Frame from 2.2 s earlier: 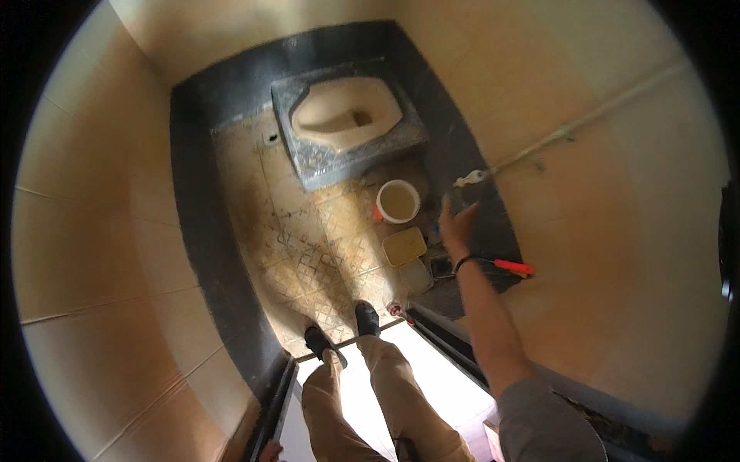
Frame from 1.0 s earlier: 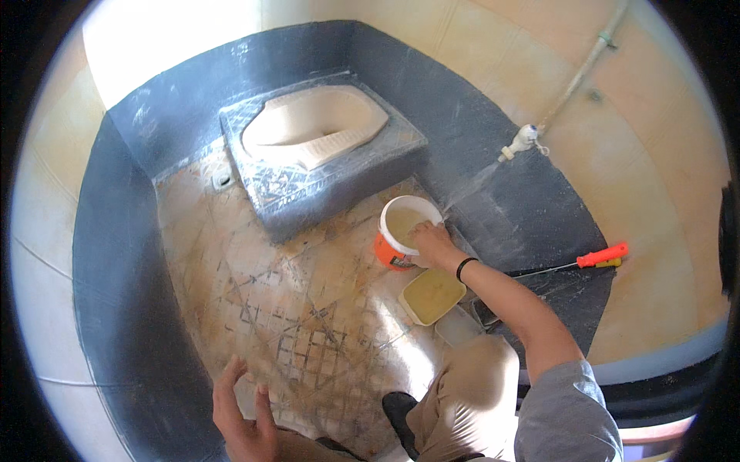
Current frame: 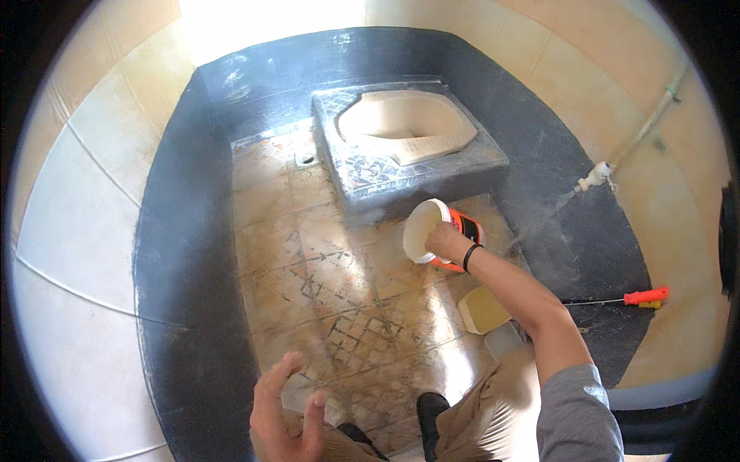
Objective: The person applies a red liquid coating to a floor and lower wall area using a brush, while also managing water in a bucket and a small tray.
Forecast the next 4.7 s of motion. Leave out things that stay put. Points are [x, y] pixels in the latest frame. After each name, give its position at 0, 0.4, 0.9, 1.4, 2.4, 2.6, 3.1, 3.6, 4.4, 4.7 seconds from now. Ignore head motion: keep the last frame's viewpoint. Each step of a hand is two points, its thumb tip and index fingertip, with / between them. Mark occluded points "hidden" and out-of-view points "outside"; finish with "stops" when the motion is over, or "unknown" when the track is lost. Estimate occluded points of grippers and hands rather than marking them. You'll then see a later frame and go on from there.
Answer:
orange and white plastic bucket: [443, 234] [434, 241] [453, 258] [462, 224] [490, 246] stops
left hand: [315, 389]/[291, 358] [306, 420]/[273, 387] [312, 449]/[260, 401] [309, 446]/[259, 392] [460, 220]/[456, 217] [504, 196]/[501, 203] [528, 204]/[538, 208] [545, 235]/[531, 220] [528, 255]/[528, 247] [427, 249]/[414, 252]
right hand: [440, 247]/[440, 247] [420, 257]/[426, 251] [423, 281]/[421, 268] [445, 243]/[450, 240] [516, 228]/[504, 221] [523, 212]/[508, 207] [521, 209]/[522, 205] [536, 208]/[523, 206] [533, 224]/[528, 224] [521, 210]/[523, 217]

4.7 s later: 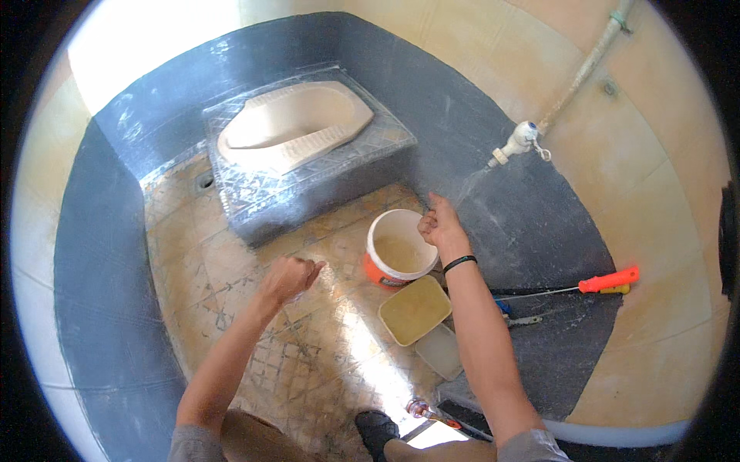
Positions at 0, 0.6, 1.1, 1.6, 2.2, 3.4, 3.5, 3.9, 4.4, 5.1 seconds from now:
orange and white plastic bucket: [399, 247] [399, 247] [390, 252] [380, 251] [326, 289] [389, 264] stops
left hand: [320, 265]/[308, 270] [247, 301]/[238, 309] [203, 327]/[198, 330] [209, 336]/[195, 331] [186, 341]/[173, 334] [204, 336]/[195, 316] [205, 337]/[196, 317] [202, 335]/[193, 315] [197, 341]/[187, 325] [195, 348]/[186, 334]
right hand: [435, 195]/[437, 205] [445, 193]/[431, 198] [395, 265]/[403, 249] [391, 250]/[388, 228] [304, 320]/[297, 294] [387, 245]/[406, 228] [397, 216]/[420, 193] [538, 142]/[541, 147] [543, 150]/[536, 158] [389, 286]/[390, 269]

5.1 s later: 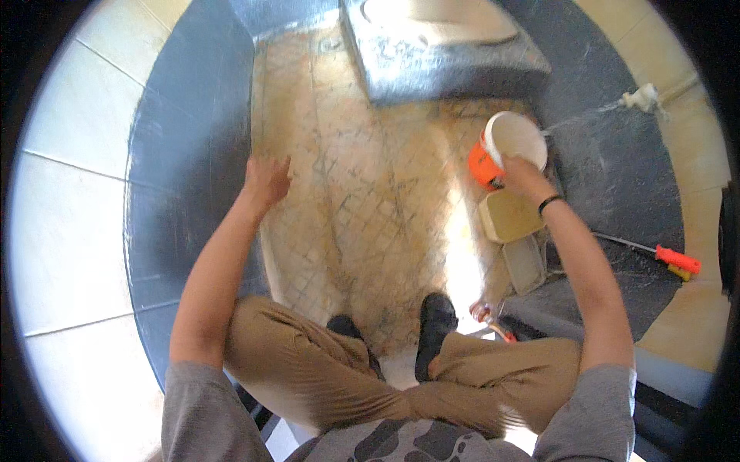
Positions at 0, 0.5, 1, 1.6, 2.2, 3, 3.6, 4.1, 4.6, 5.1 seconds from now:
left hand: [288, 178]/[282, 163] [281, 178]/[274, 165] [286, 174]/[280, 162] [290, 172]/[285, 160] [303, 168]/[297, 159] [343, 163]/[351, 148] [340, 163]/[344, 147] [337, 162]/[344, 146] stops
right hand: [502, 177]/[506, 163] [509, 171]/[508, 158] [508, 172]/[507, 158] [509, 175]/[506, 156] [507, 179]/[505, 157] [490, 310]/[496, 298] [490, 338]/[494, 327] [493, 340]/[498, 329] [499, 339]/[503, 335] [497, 352]/[505, 349]

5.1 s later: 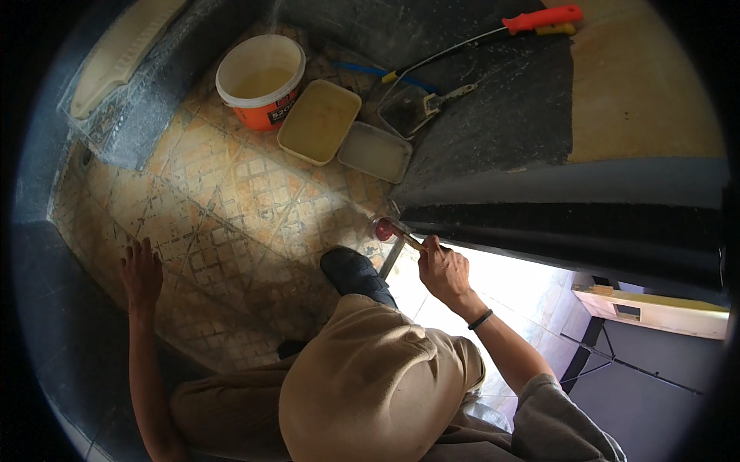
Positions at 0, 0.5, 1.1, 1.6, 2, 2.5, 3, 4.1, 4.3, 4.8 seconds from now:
small paintbrush with orange-tipped handle: [413, 241] [412, 229] [339, 143] [275, 212] [204, 229] [143, 280] [135, 298] [142, 292] [141, 280] [146, 264]
small clear plastic cup: [383, 230] [383, 230] [383, 230] [383, 230] [387, 225] [391, 221] [260, 207] [160, 122] [208, 123] [299, 42]
left hand: [151, 255]/[143, 238] [151, 255]/[142, 237] [146, 262]/[136, 245] [244, 207]/[251, 222] [207, 212]/[214, 220] [146, 288]/[147, 286] [140, 313]/[141, 313] [148, 308]/[146, 303] [146, 300]/[142, 295] [149, 282]/[146, 277]
right hand: [427, 254]/[432, 244] [422, 242]/[424, 228] [348, 156]/[353, 148] [277, 221]/[272, 215] [325, 241]/[329, 214] [398, 240]/[398, 209] [259, 215]/[242, 181] [163, 135]/[157, 99] [200, 133]/[197, 101] [293, 54]/[302, 31]

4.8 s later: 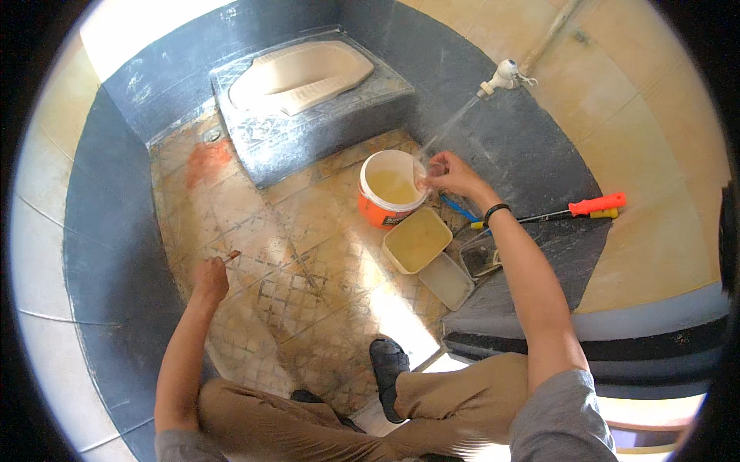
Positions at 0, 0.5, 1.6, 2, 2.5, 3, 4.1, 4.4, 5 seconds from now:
small paintbrush with orange-tipped handle: [225, 260] [223, 264] [249, 253] [239, 264] [247, 263] [228, 271] [224, 280] [225, 280] [230, 285]
small clear plastic cup: [431, 174] [430, 220] [273, 253] [251, 264] [255, 266] [254, 270] [250, 271] [252, 268] [230, 246]
left hand: [218, 274]/[217, 268] [214, 280]/[214, 276] [240, 264]/[240, 251] [232, 275]/[233, 265] [237, 274]/[236, 262] [239, 269]/[233, 267] [248, 272]/[238, 274] [251, 270]/[241, 271] [243, 256]/[247, 268]
right hand: [426, 184]/[435, 166] [431, 233]/[427, 226] [287, 262]/[283, 235] [265, 272]/[256, 246] [269, 274]/[260, 248] [265, 279]/[257, 256] [264, 276]/[251, 253] [269, 271]/[253, 251] [245, 245]/[233, 239]

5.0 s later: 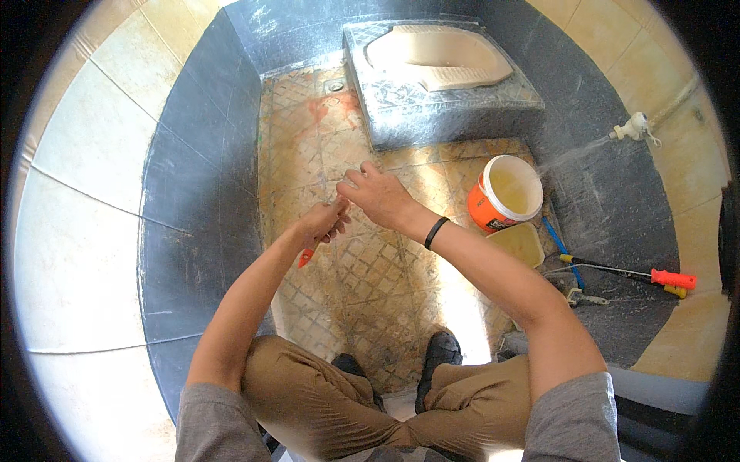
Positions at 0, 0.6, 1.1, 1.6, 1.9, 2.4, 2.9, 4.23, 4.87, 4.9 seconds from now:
small paintbrush with orange-tipped handle: [323, 232] [325, 226] [314, 234] [333, 231] [339, 216] [342, 233] [348, 229] [350, 249] [355, 220] [352, 219]
small clear plastic cup: [350, 194] [389, 184] [514, 248] [504, 255] [495, 239] [381, 207] [396, 202] [403, 223] [478, 234] [487, 238]
left hand: [346, 208]/[346, 221] [346, 199]/[347, 212] [340, 202]/[337, 225] [353, 219]/[353, 222] [352, 212]/[350, 219] [358, 207]/[365, 216] [365, 204]/[366, 215] [380, 223]/[373, 237] [368, 210]/[360, 223] [368, 210]/[358, 223]
right hand: [359, 198]/[349, 188] [397, 196]/[384, 182] [511, 256]/[512, 246] [505, 271]/[508, 247] [490, 252]/[496, 227] [395, 219]/[390, 190] [406, 207]/[391, 184] [418, 234]/[416, 208] [476, 246]/[483, 220] [488, 249]/[496, 226]

